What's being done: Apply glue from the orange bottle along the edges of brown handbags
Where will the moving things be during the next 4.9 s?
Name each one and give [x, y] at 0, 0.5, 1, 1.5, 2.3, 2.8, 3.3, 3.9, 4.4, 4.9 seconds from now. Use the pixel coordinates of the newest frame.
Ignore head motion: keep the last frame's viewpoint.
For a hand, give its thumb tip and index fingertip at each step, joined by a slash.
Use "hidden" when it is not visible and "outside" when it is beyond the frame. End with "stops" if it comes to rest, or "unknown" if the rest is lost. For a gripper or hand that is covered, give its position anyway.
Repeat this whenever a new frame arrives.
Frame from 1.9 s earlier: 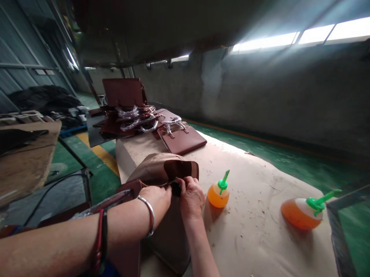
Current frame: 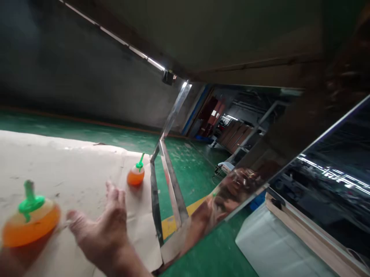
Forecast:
orange glue bottle with green nozzle: [31, 223] [31, 223] [62, 207] [82, 220] [91, 206] [82, 201] [87, 198] [77, 203] [81, 209] [83, 207]

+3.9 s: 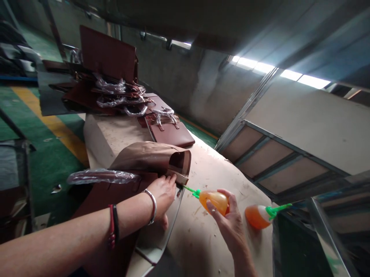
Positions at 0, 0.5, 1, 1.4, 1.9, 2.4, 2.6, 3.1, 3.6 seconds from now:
brown leather handbag with tan lining: [131, 197] [132, 201] [132, 201] [132, 201] [134, 200] [136, 197] [135, 200] [137, 196] [138, 195]
orange glue bottle with green nozzle: [214, 202] [216, 211] [217, 211] [216, 214] [216, 221] [211, 237] [211, 235] [214, 220] [209, 240]
left hand: [165, 227]/[175, 183] [165, 226]/[174, 183] [164, 225]/[175, 183] [164, 225]/[174, 183] [161, 225]/[174, 184] [152, 226]/[174, 183] [152, 228]/[174, 183] [151, 226]/[175, 182] [152, 224]/[174, 183]
right hand: [210, 199]/[218, 191] [210, 206]/[217, 198] [213, 206]/[219, 199] [213, 208]/[217, 201] [211, 215]/[217, 206] [206, 234]/[209, 219] [207, 232]/[209, 218] [210, 215]/[214, 205] [206, 237]/[209, 222]

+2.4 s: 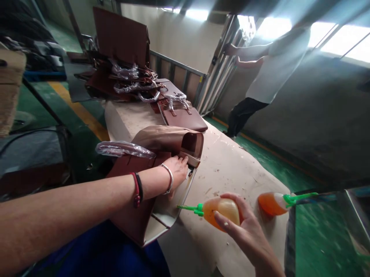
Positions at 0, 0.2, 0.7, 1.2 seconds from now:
orange glue bottle with green nozzle: [221, 213] [222, 212] [226, 199] [220, 216]
right hand: [217, 210]/[220, 198] [218, 209]/[220, 198] [222, 194]/[226, 187] [217, 212]/[220, 201]

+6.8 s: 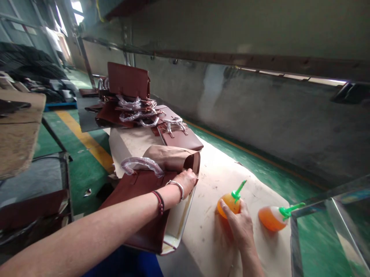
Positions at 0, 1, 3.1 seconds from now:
brown leather handbag with tan lining: [150, 199] [126, 191] [153, 200]
left hand: [188, 179]/[192, 180] [154, 128]/[151, 129] [190, 190]/[192, 197]
right hand: [223, 200]/[230, 199] [221, 227]/[219, 243] unknown

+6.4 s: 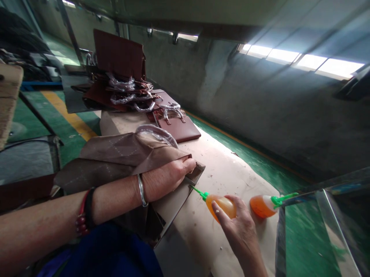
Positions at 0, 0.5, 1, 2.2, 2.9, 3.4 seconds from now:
brown leather handbag with tan lining: [143, 181] [145, 175] [146, 174] [148, 171] [149, 172] [150, 173]
orange glue bottle with green nozzle: [221, 208] [220, 217] [217, 224] [202, 252] [208, 246] [215, 229]
right hand: [215, 203]/[223, 199] [214, 214]/[220, 209] [211, 219]/[217, 212] [195, 252]/[199, 234] [198, 246]/[202, 231] [208, 225]/[214, 215]

